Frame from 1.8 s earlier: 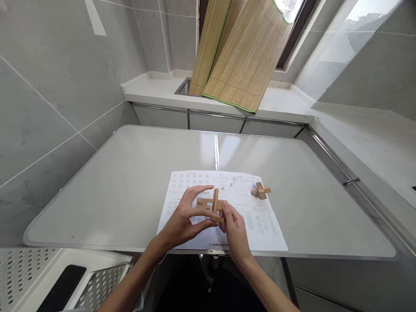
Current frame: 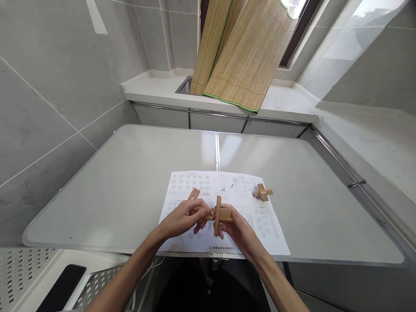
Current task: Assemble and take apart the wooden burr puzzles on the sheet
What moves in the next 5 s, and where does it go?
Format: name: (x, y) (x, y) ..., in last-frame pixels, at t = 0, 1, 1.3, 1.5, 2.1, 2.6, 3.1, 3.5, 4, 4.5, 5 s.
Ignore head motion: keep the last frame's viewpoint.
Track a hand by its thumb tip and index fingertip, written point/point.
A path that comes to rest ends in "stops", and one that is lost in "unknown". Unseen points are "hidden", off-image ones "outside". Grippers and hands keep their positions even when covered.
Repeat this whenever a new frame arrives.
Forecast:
flat brown C-notched wooden piece: (194, 196) (194, 196) (194, 196) (194, 196) (194, 196) (191, 202) (190, 189) (180, 181) (178, 178) stops
flat brown narrow-notched wooden piece: (220, 214) (215, 221) (215, 221) (198, 203) (184, 197) (185, 198) (179, 188) (175, 180) (170, 179) stops
flat brown slotted wooden piece: (218, 216) (225, 224) (229, 225) (237, 216) (202, 204) (199, 204) (193, 189) (185, 176) stops
left hand: (213, 209)/(207, 220) (209, 214)/(202, 226) (209, 215)/(202, 228) (193, 201)/(190, 213) (182, 198)/(176, 209) (191, 203)/(186, 197) (198, 195)/(199, 179) (188, 191)/(187, 171) (179, 214)/(172, 225) (174, 216)/(165, 227) (175, 214)/(168, 225)
right hand: (232, 208)/(214, 212) (228, 220)/(217, 217) (232, 220)/(221, 217) (236, 212)/(229, 212) (202, 199)/(204, 192) (206, 202)/(208, 196) (236, 220)/(231, 220) stops

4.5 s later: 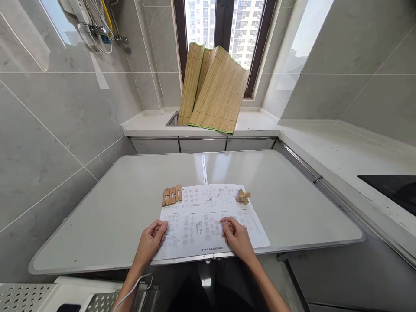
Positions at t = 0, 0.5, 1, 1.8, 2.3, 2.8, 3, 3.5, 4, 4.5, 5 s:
pale notched wooden bar: (243, 197) (243, 197) (243, 197) (243, 194) (214, 204) (210, 205) (208, 204) (204, 209) (201, 208) (202, 210) (202, 212)
pale notched wooden bar: (244, 199) (244, 199) (244, 199) (241, 196) (216, 209) (210, 209) (208, 209) (203, 210) (186, 207) (191, 214) (194, 218)
pale wooden key bar with marked end: (242, 195) (242, 195) (242, 195) (242, 193) (217, 203) (208, 201) (206, 200) (203, 201) (186, 202) (193, 207) (212, 205)
left hand: (169, 222)/(164, 235) (171, 221)/(166, 234) (171, 221)/(166, 235) (173, 220)/(168, 235) (201, 209)/(205, 205) (216, 216)/(212, 201) (215, 215)/(209, 199) (209, 215)/(203, 199) (192, 210)/(189, 200) (197, 221)/(195, 202) (200, 226)/(192, 212)
right hand: (222, 222)/(220, 225) (223, 221)/(220, 225) (222, 221)/(220, 225) (242, 197)/(242, 195) (217, 206)/(217, 220) (209, 207)/(207, 214) (209, 205)/(205, 207) (212, 200)/(202, 197) (205, 216)/(200, 205) (196, 215)/(194, 208) (212, 208)/(214, 208)

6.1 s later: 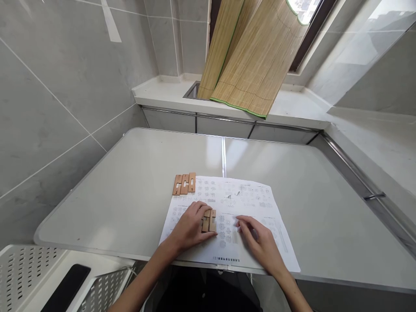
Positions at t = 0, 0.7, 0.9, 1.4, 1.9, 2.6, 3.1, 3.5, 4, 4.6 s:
flat brown C-notched wooden piece: (185, 184) (185, 184) (185, 184) (185, 184) (185, 184) (185, 184) (185, 182) (186, 182) (209, 187) (228, 208)
flat brown narrow-notched wooden piece: (177, 185) (177, 185) (177, 185) (177, 185) (177, 185) (177, 185) (177, 182) (177, 182) (202, 186) (221, 202)
flat brown slotted wooden piece: (192, 183) (192, 183) (192, 183) (192, 183) (192, 183) (192, 183) (192, 183) (192, 183) (216, 189) (235, 213)
pale notched wooden bar: (209, 221) (174, 211) stops
pale notched wooden bar: (205, 223) (168, 213) stops
pale wooden key bar with marked end: (213, 220) (178, 209) (178, 208) stops
left hand: (216, 235)/(215, 212) (185, 213)/(173, 202) (185, 211)/(172, 201) (171, 201)/(164, 194) (162, 199)/(163, 197) (170, 200)/(171, 198) (199, 198)/(195, 190) (200, 198)/(194, 187) (219, 209)/(216, 193) (222, 212)/(221, 199)
right hand: (242, 225)/(236, 221) (269, 222)/(267, 216) (269, 223)/(267, 217) (269, 223)/(267, 219) (269, 224)/(267, 220) (268, 224)/(265, 221) (268, 224)/(264, 222) (268, 225)/(264, 222) (268, 224)/(265, 222) (254, 225)/(252, 218)

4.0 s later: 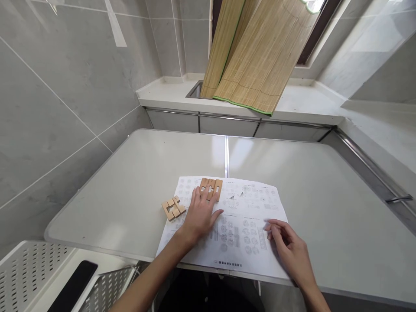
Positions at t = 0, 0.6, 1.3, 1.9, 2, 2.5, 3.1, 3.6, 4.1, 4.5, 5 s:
flat brown C-notched wooden piece: (211, 187) (229, 209) (225, 213) stops
flat brown narrow-notched wooden piece: (203, 186) (223, 203) (223, 203) (222, 226) (221, 224) (220, 225) (219, 225) (219, 227) (218, 228) (217, 231) (222, 234)
flat brown slotted wooden piece: (218, 190) (237, 215) (242, 218) (233, 222) (231, 222) (230, 224) (227, 226) (228, 226) (226, 228) (225, 230) (218, 236)
left hand: (220, 210)/(218, 194) (223, 214)/(222, 201) (219, 207)/(217, 216) (212, 224)/(209, 235) (211, 223)/(208, 234) (209, 222)/(203, 232) (209, 222)/(207, 232) (210, 225)/(212, 238) (210, 227)/(208, 239) (211, 230)/(204, 243) (212, 231)/(206, 245)
right hand: (273, 227)/(269, 225) (256, 228)/(255, 221) (236, 224)/(247, 207) (230, 240)/(234, 208) (231, 240)/(233, 208) (229, 246)/(232, 210) (226, 249)/(230, 210) (226, 250)/(226, 211) (226, 250)/(226, 213) (226, 256)/(223, 212) (218, 261)/(216, 217)

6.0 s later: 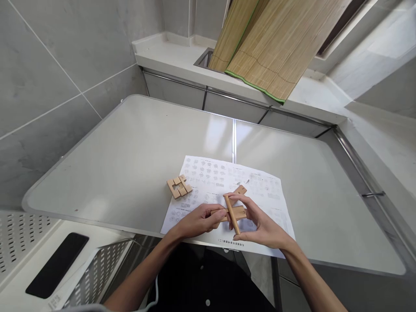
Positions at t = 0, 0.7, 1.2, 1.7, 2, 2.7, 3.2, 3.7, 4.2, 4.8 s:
flat brown C-notched wooden piece: (239, 192) (239, 192) (239, 192) (237, 194) (257, 194) (249, 193) (229, 196) (220, 194) (224, 198) (248, 189)
flat brown narrow-notched wooden piece: (235, 213) (233, 213) (231, 201) (224, 195) (222, 192) (220, 189) (219, 192) (221, 199) (227, 201) (242, 187)
flat brown slotted wooden piece: (231, 215) (232, 214) (229, 204) (224, 194) (222, 191) (220, 188) (216, 188) (223, 198) (229, 202) (245, 196)
left hand: (228, 213)/(219, 225) (229, 212)/(219, 225) (223, 203)/(227, 214) (224, 200)/(228, 202) (220, 197)/(224, 200) (215, 195)/(222, 199) (215, 196)/(219, 206) (218, 200)/(221, 216) (220, 208)/(220, 221) (224, 204)/(213, 224)
right hand: (234, 240)/(229, 200) (234, 238)/(230, 200) (244, 211)/(242, 192) (229, 204)/(238, 187) (251, 202)/(261, 185) (248, 199)/(241, 191) (233, 201)/(223, 193) (229, 198)/(225, 198) (232, 205)/(228, 207) (250, 197)/(244, 208)

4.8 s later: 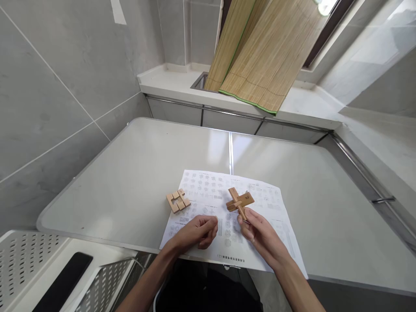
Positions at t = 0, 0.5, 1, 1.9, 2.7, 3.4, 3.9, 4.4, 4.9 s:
flat brown C-notched wooden piece: (241, 201) (284, 191) (283, 182) (277, 179) stops
flat brown narrow-notched wooden piece: (237, 199) (285, 190) (282, 181) (276, 178) stops
flat brown slotted wooden piece: (240, 208) (284, 193) (283, 184) (277, 181) stops
pale notched wooden bar: (178, 201) (178, 201) (181, 198) (180, 197) (208, 187) (220, 189) (223, 187) stops
pale notched wooden bar: (172, 203) (172, 203) (176, 201) (176, 201) (204, 190) (216, 189) (216, 191) (218, 194) (221, 197)
pale wooden key bar with marked end: (184, 198) (184, 198) (186, 196) (185, 194) (214, 186) (226, 188) (234, 182) (223, 193) (220, 192)
left hand: (220, 217)/(211, 238) (231, 229)/(221, 246) (188, 205)/(179, 188) (188, 202)/(181, 185) (213, 196)/(210, 176) (224, 202)/(219, 180) (222, 203)/(213, 181) (223, 208)/(215, 185) (224, 212)/(219, 187)
right hand: (246, 209)/(241, 221) (285, 196)/(281, 203) (281, 183)/(281, 191) (279, 180)/(278, 190) (245, 189)/(243, 195) (224, 202)/(226, 193) (238, 189)/(233, 185) (229, 198)/(221, 191) (226, 198)/(222, 192)

